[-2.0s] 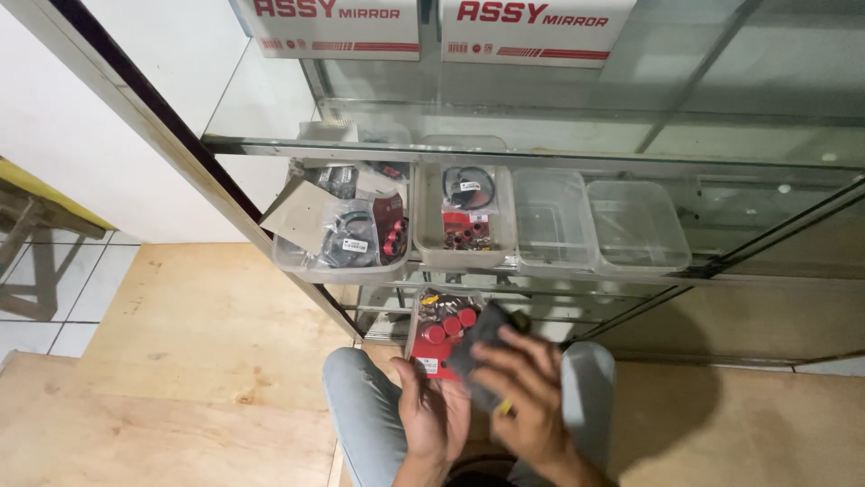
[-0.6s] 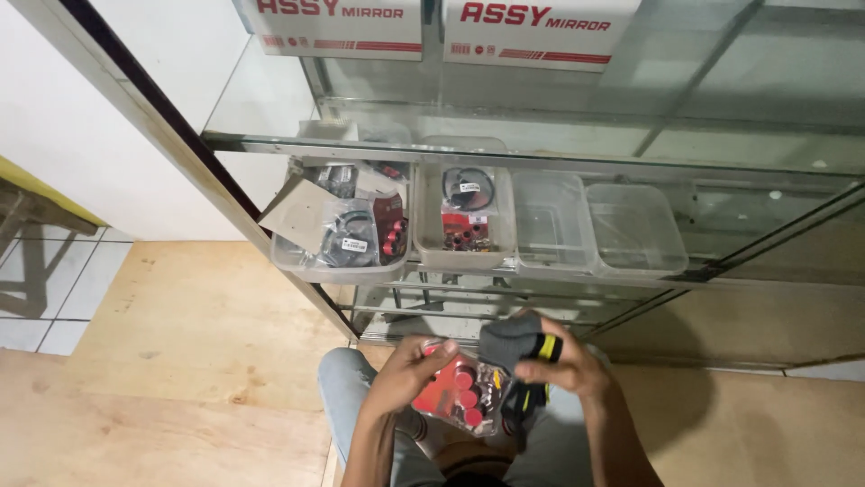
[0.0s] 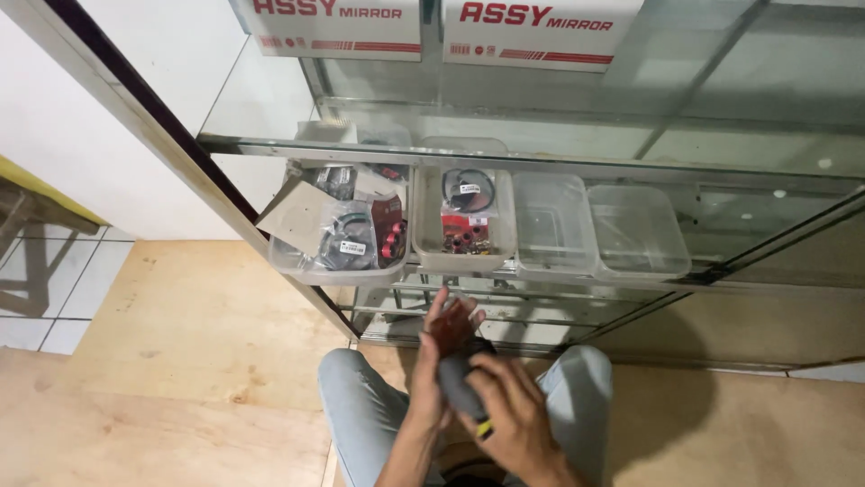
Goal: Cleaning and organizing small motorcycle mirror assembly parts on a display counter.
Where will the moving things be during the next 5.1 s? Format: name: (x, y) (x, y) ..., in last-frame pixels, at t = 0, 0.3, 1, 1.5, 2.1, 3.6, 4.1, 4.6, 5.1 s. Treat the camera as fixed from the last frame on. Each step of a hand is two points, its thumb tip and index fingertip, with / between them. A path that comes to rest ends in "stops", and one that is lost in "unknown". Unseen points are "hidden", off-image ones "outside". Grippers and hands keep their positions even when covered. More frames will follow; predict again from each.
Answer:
red-carded packet of red caps and bolts: (453, 334) (443, 343) (462, 366) (442, 338) (433, 339) (439, 348) (453, 349) (455, 361) (469, 383)
gray and yellow cleaning cloth: (464, 384) (452, 405) (496, 355) (477, 376) (479, 418) (517, 360) (525, 334) (482, 347) (491, 319)
left hand: (423, 335)/(446, 288) (381, 328)/(443, 299) (432, 340)/(475, 323) (391, 327)/(443, 296) (376, 329)/(417, 289) (400, 350)/(429, 290) (396, 333)/(447, 291) (404, 333)/(473, 305) (438, 331)/(482, 337)
right hand: (468, 400)/(476, 372) (471, 431)/(447, 408) (495, 368)/(487, 337) (488, 397)/(487, 359) (472, 436)/(465, 394) (512, 364)/(527, 342) (520, 349)/(535, 316) (488, 376)/(471, 365) (476, 359)/(468, 349)

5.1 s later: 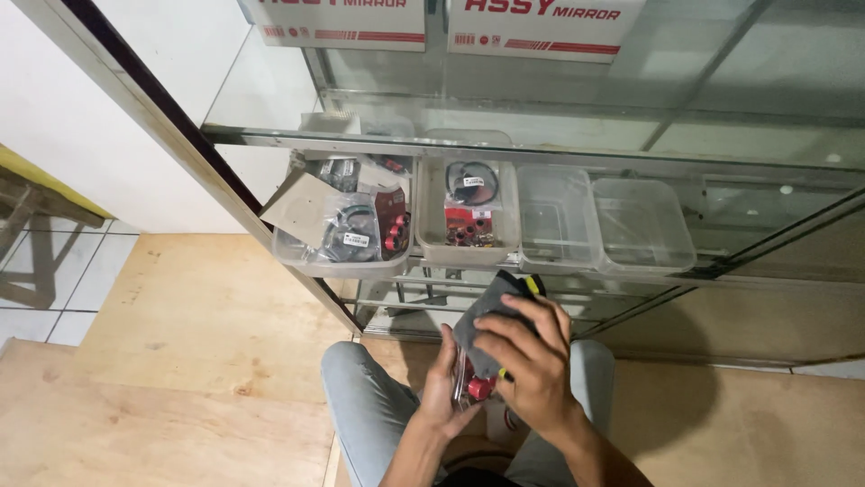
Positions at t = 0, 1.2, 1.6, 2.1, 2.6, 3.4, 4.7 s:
red-carded packet of red caps and bolts: (472, 380) (459, 351) (436, 333) (441, 325) (439, 332) (442, 337) (472, 368)
gray and yellow cleaning cloth: (495, 317) (525, 326) (491, 396) (480, 414) (504, 404) (484, 411) (510, 308)
left hand: (441, 328)/(485, 335) (444, 395)/(467, 345) (418, 374)/(442, 291) (432, 366)/(403, 299) (428, 350)/(406, 299) (382, 332)/(417, 309) (424, 318)/(485, 321)
right hand: (480, 357)/(472, 347) (531, 348)/(524, 320) (509, 405)/(497, 366) (496, 415)/(490, 394) (512, 408)/(507, 393) (493, 414)/(502, 387) (508, 349)/(492, 344)

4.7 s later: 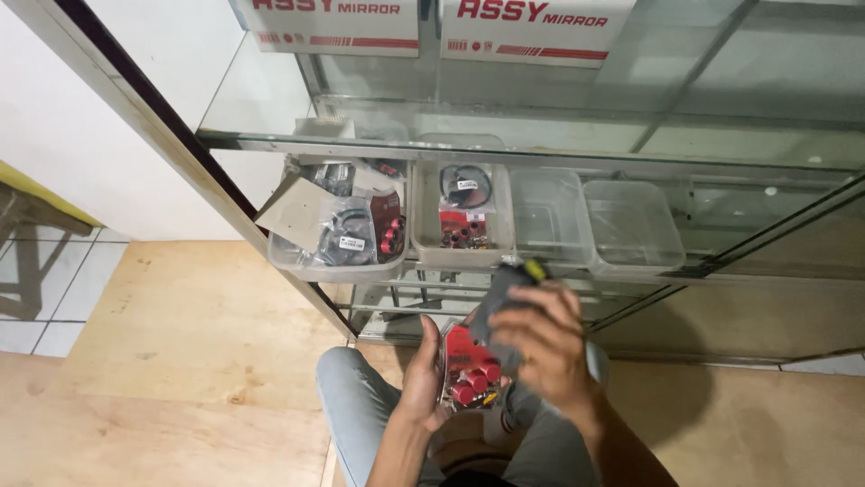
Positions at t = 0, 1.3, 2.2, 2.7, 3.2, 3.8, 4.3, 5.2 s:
red-carded packet of red caps and bolts: (469, 367) (464, 373) (446, 336) (430, 329) (438, 336) (460, 353) (456, 363) (462, 382)
gray and yellow cleaning cloth: (506, 306) (511, 343) (467, 428) (477, 427) (493, 428) (501, 357) (483, 350) (529, 341)
left hand: (421, 317)/(481, 320) (460, 377)/(476, 362) (434, 339)/(416, 280) (421, 336)/(389, 293) (378, 321)/(409, 284) (402, 324)/(472, 295) (419, 324)/(492, 311) (456, 369)/(481, 342)
right hand: (504, 346)/(489, 342) (530, 359)/(515, 327) (487, 432)/(493, 393) (498, 432)/(497, 390) (509, 449)/(511, 396) (506, 407)/(495, 390) (488, 378)/(482, 363) (548, 348)/(535, 312)

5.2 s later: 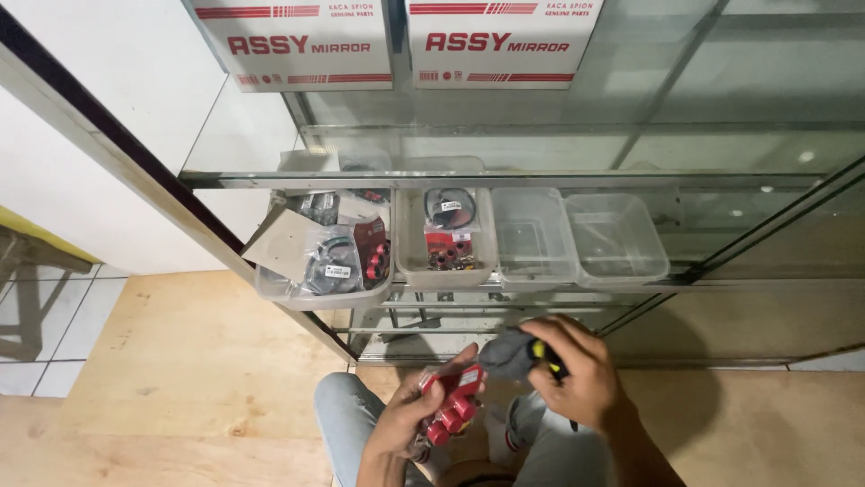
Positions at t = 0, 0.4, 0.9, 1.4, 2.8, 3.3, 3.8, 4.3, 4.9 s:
red-carded packet of red caps and bolts: (453, 400) (455, 405) (439, 363) (436, 346) (451, 401) (456, 411) (444, 384) (446, 350) (429, 348)
gray and yellow cleaning cloth: (515, 356) (510, 359) (521, 402) (505, 410) (472, 367) (488, 379) (497, 391) (487, 355) (458, 350)
left hand: (445, 388)/(470, 359) (460, 409)/(476, 372) (431, 353)/(441, 312) (411, 349)/(400, 302) (404, 360)/(468, 358) (455, 420)/(473, 396) (436, 385)/(446, 366) (426, 337)/(436, 299) (390, 346)/(434, 304)
right hand: (534, 362)/(518, 327) (531, 359)/(518, 327) (533, 408)/(527, 368) (513, 409)/(509, 379) (496, 395)/(461, 378) (500, 402)/(484, 377) (511, 404)/(511, 360) (497, 391)/(494, 364) (468, 391)/(461, 371)

